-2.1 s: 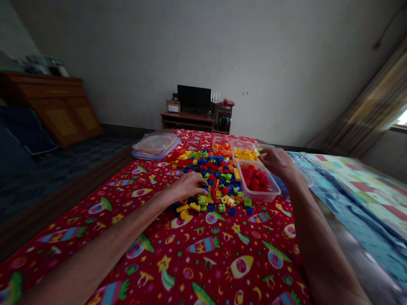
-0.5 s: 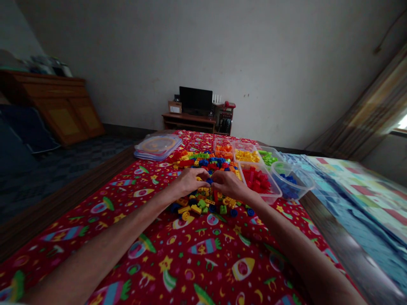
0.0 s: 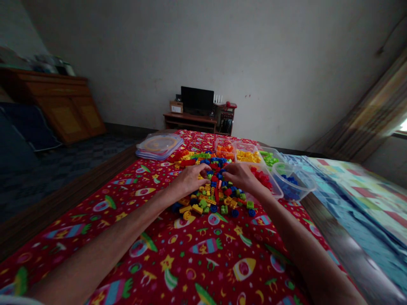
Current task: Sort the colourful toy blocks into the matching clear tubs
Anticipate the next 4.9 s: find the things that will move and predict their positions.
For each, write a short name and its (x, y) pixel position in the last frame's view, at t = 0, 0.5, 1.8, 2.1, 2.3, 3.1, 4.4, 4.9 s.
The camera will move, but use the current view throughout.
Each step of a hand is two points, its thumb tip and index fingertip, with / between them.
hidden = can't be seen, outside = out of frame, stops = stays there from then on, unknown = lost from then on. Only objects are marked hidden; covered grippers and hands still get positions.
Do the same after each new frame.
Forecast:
left hand: (208, 180)/(210, 173) (222, 196)/(226, 187) (200, 198)/(210, 188) (195, 214)/(206, 199) (213, 197)/(218, 183) (207, 173)/(209, 175) (221, 179)/(222, 180) (231, 210)/(232, 206)
right hand: (225, 173)/(224, 175) (280, 157)/(279, 154) (232, 174)/(231, 180) (230, 180)/(229, 183) (229, 184)/(228, 184) (222, 195)/(215, 192) (232, 174)/(230, 169) (265, 148)/(266, 144)

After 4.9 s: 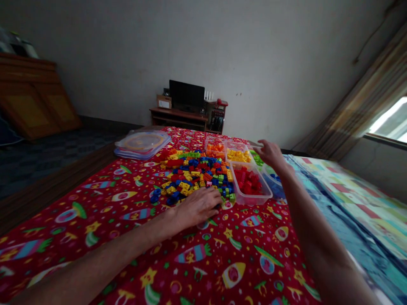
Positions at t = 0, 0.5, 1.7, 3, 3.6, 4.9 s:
left hand: (221, 213)/(222, 208) (207, 203)/(204, 200) (209, 194)/(210, 194) (198, 181)/(199, 178) (207, 177)/(203, 180) (189, 176)/(191, 173)
right hand: (255, 148)/(256, 144) (222, 188)/(221, 191) (241, 161)/(242, 165) unknown

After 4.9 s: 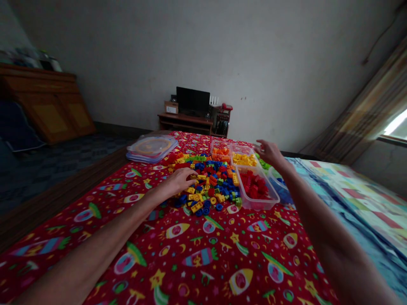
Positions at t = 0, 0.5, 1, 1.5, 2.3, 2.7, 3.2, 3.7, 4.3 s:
left hand: (196, 180)/(198, 176) (193, 183)/(196, 178) (198, 183)/(197, 179) (204, 176)/(203, 176) (199, 191)/(205, 184) (196, 193)/(203, 186) (199, 179)/(201, 172) (196, 187)/(196, 182) (196, 181)/(194, 180)
right hand: (251, 150)/(250, 146) (202, 184)/(197, 183) (211, 182)/(204, 182) (206, 183)/(202, 182) (230, 159)/(226, 160) (239, 150)/(237, 150) (211, 174)/(210, 180) (202, 181)/(200, 180) (200, 185)/(194, 176)

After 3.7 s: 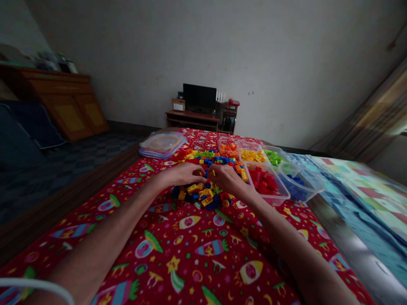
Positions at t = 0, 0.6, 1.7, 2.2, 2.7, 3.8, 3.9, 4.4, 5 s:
small orange block: hidden hidden hidden hidden hidden (215, 171) (215, 171) (233, 142) hidden
left hand: (205, 182)/(205, 177) (205, 176)/(203, 174) (199, 165)/(198, 168) (200, 174)/(204, 172) (205, 176)/(206, 178) (214, 171)/(210, 173) (215, 171)/(212, 173) (204, 168)/(208, 170) (206, 175)/(210, 176)
right hand: (211, 176)/(209, 175) (209, 179)/(203, 170) (244, 145)/(243, 143) (223, 177)/(221, 176) (224, 179)/(220, 173) (217, 175)/(217, 179) (217, 175)/(220, 180) (233, 142)/(234, 139) (231, 165)/(230, 166)

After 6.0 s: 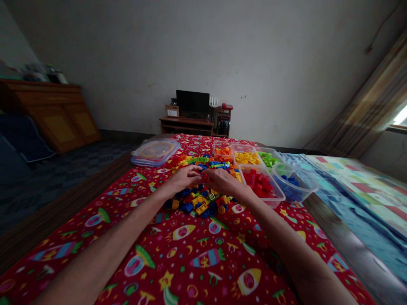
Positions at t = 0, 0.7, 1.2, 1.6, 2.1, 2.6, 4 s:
left hand: (204, 179)/(203, 171) (201, 175)/(203, 176) (195, 181)/(199, 178) (194, 183)/(200, 181) (198, 187)/(204, 182) (196, 186)/(202, 183) (203, 183)/(201, 183)
right hand: (205, 184)/(203, 179) (248, 163)/(249, 161) (218, 179)/(217, 180) (217, 188)/(213, 186) (214, 187)/(212, 185) (214, 187)/(212, 184) (212, 180)/(213, 183)

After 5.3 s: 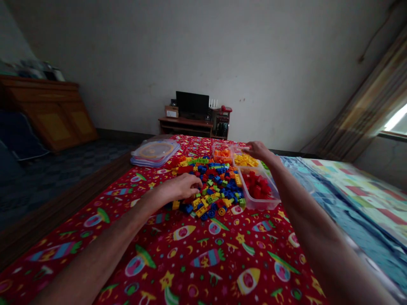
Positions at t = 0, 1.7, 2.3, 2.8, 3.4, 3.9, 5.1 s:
right hand: (245, 149)/(245, 149) (219, 185)/(218, 186) (211, 189)/(210, 189) (246, 149)/(247, 145) (216, 190)/(212, 191) (219, 190)/(216, 191) (214, 186)/(210, 182)

